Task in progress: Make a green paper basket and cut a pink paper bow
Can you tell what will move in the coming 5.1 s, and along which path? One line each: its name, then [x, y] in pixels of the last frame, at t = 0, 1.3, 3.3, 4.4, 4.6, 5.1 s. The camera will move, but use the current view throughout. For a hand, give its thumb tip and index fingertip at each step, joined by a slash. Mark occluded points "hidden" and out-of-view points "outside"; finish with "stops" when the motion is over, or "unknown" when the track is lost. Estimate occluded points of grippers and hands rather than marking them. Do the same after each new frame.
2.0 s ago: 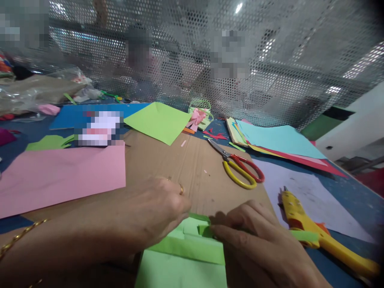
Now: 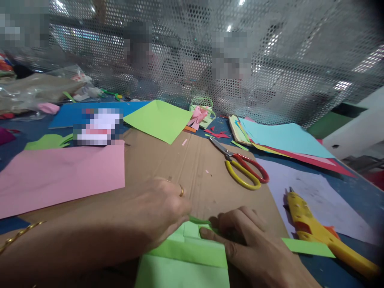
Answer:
light green paper basket: [184, 259] [184, 255] [193, 209] [186, 209] [183, 218] [184, 225]
long green paper strip: [291, 245] [296, 250] outside [241, 101] [240, 112] [280, 93]
left hand: [183, 215]/[174, 224] [185, 213]/[178, 223] [190, 236]/[197, 213] [222, 172]/[208, 179] [209, 180]/[204, 183] [210, 178]/[201, 186]
right hand: [207, 230]/[219, 237] [215, 257]/[210, 244] unknown

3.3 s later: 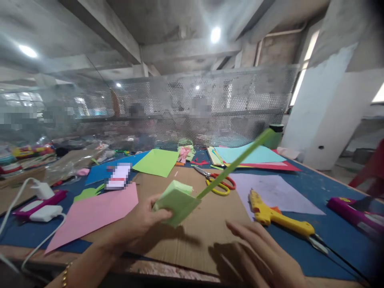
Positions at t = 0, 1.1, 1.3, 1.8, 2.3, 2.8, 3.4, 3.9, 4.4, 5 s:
light green paper basket: [176, 203] [171, 201] [171, 207] [173, 213] [170, 205] [167, 204] [165, 204] [167, 193] [169, 198] [179, 202]
long green paper strip: [235, 164] [183, 150] [184, 154] [194, 146] [194, 208] [187, 216] [180, 221] [182, 208] [183, 210] [189, 169]
left hand: [175, 213]/[181, 208] [184, 180]/[181, 186] [181, 186]/[180, 189] [182, 186]/[180, 192] [174, 178]/[175, 184] [173, 178]/[171, 184] [173, 177]/[173, 183] [173, 168]/[172, 174] [178, 175]/[174, 181] [184, 179]/[193, 173]

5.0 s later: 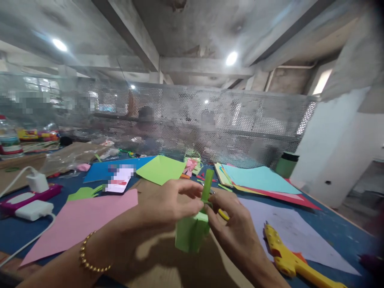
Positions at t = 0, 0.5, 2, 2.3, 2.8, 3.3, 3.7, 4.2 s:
light green paper basket: [191, 230] [180, 240] [178, 257] [186, 261] [203, 250] [190, 217] [183, 220] [185, 223]
long green paper strip: [206, 190] [199, 198] [198, 210] [205, 209] [225, 208] [216, 213] [216, 218] [226, 227]
left hand: [202, 203]/[211, 196] [199, 217]/[203, 216] [194, 225]/[193, 228] [202, 231]/[198, 230] [213, 200]/[204, 209] [220, 257]/[220, 239] [210, 229]/[209, 234] [218, 237]/[203, 238]
right hand: [207, 205]/[207, 214] [201, 210]/[203, 218] [220, 206]/[214, 202] [209, 222]/[212, 231] [216, 220]/[230, 231] [210, 216]/[217, 222] [205, 221]/[208, 229] unknown

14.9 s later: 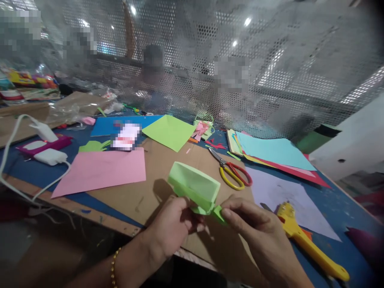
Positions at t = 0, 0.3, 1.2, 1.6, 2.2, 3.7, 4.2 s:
long green paper strip: [218, 214] [218, 213] [216, 213] [213, 213] [211, 212] [210, 206] hidden
left hand: [202, 202]/[203, 203] [204, 202]/[204, 200] [202, 203]/[204, 199] [201, 201]/[205, 198] [202, 204]/[203, 198] [205, 204]/[202, 197] [212, 207]/[206, 204]
right hand: [220, 210]/[221, 218] [216, 204]/[220, 207] [213, 204]/[218, 200] [213, 207]/[215, 201] [212, 207]/[213, 203] [226, 198]/[218, 201] [211, 207]/[213, 214]

